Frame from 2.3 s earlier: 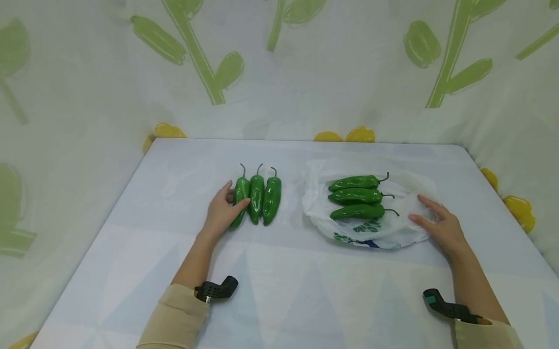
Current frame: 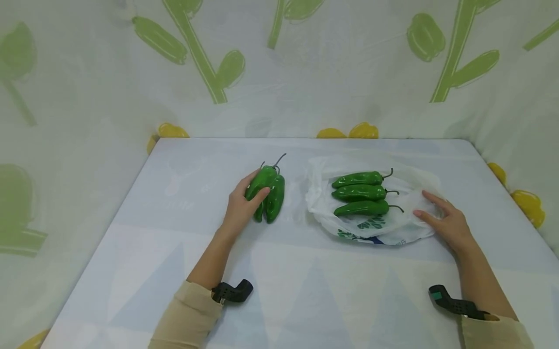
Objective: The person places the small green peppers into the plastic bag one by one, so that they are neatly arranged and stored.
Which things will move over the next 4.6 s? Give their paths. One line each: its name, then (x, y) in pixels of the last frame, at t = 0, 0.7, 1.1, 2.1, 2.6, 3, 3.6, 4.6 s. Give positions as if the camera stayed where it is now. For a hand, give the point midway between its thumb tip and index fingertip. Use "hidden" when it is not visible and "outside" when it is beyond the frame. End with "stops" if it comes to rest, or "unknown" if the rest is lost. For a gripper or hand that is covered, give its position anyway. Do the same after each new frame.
small green pepper: (260, 183) (306, 174) (335, 174) (386, 210) (380, 219) (377, 223) (370, 220) (364, 221)
left hand: (263, 178) (309, 171) (337, 173) (390, 211) (383, 219) (378, 221) (365, 218) (339, 195)

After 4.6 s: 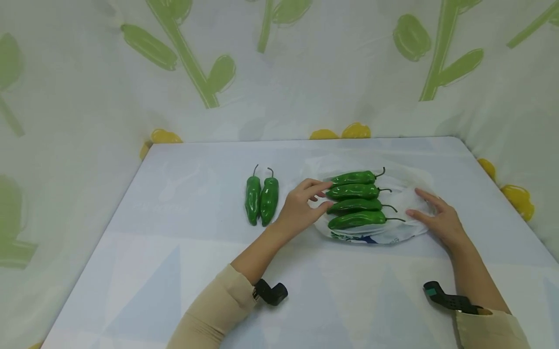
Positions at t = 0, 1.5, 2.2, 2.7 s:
left hand: (332, 194) (249, 181) stops

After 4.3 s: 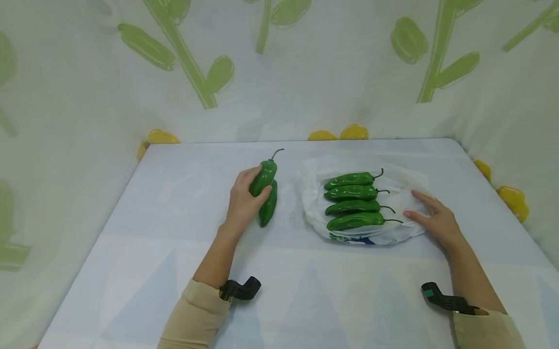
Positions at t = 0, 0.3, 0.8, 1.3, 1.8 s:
small green pepper: (263, 178) (274, 180) (304, 173) (338, 171) (356, 176)
left hand: (264, 176) (277, 178) (307, 173) (340, 169) (358, 174)

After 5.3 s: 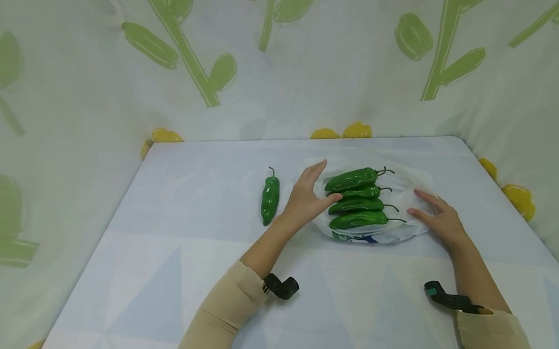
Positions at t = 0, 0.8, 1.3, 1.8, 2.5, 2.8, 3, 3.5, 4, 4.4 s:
small green pepper: (270, 200) (270, 200) (270, 200) (274, 197) (272, 192) (276, 189) (282, 187) (298, 179) (325, 171) (342, 167)
left hand: (333, 178) (291, 183) (281, 185) (275, 191) (270, 187) (275, 184) (280, 182) (297, 175) (324, 167) (342, 164)

